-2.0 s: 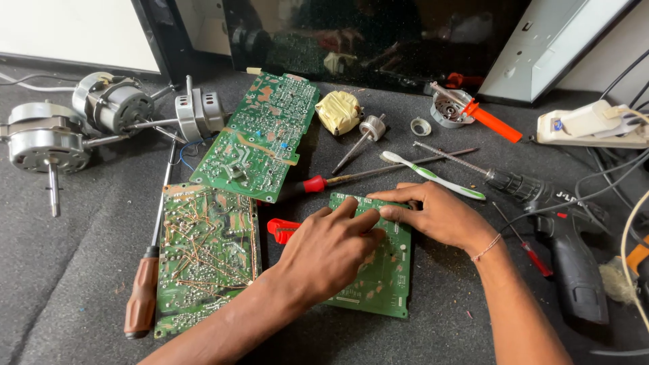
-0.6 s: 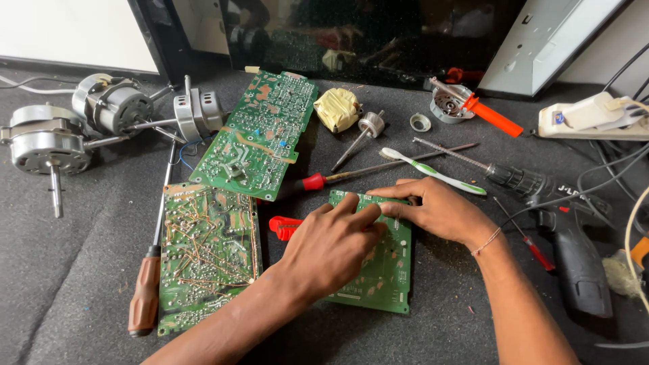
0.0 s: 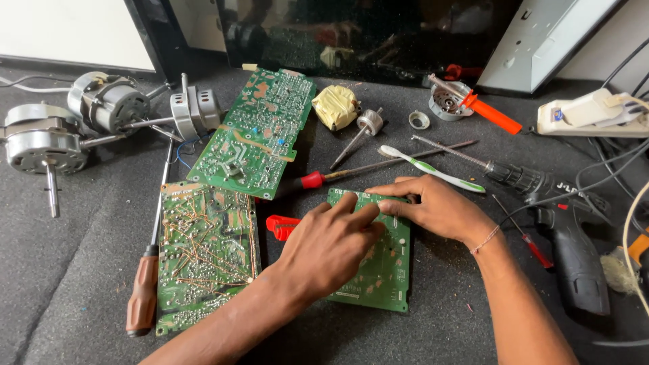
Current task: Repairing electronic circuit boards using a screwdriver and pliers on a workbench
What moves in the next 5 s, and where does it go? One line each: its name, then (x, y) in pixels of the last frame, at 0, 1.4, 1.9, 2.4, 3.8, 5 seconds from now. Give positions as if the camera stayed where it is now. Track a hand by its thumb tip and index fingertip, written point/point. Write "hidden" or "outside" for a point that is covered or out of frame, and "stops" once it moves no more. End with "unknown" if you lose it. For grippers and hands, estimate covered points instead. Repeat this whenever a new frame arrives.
left hand: (371, 243)/(370, 237) (368, 239)/(362, 244) (367, 236)/(364, 243) (369, 242)/(368, 240) (365, 249)/(370, 239) (367, 233)/(358, 244)

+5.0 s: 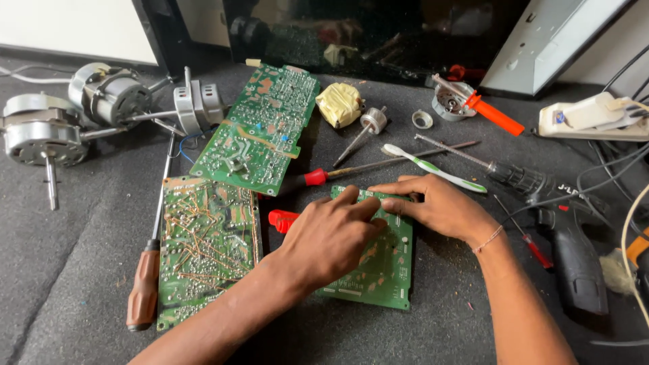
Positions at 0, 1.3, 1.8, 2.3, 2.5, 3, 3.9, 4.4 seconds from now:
red utility knife: (284, 220) (287, 209) stops
left hand: (374, 231)/(364, 242) (370, 234)/(374, 233) (369, 232)/(371, 230) (363, 234)/(363, 241) (364, 232)/(364, 240) (361, 231)/(360, 241) (362, 231)/(357, 245) (365, 232)/(362, 242)

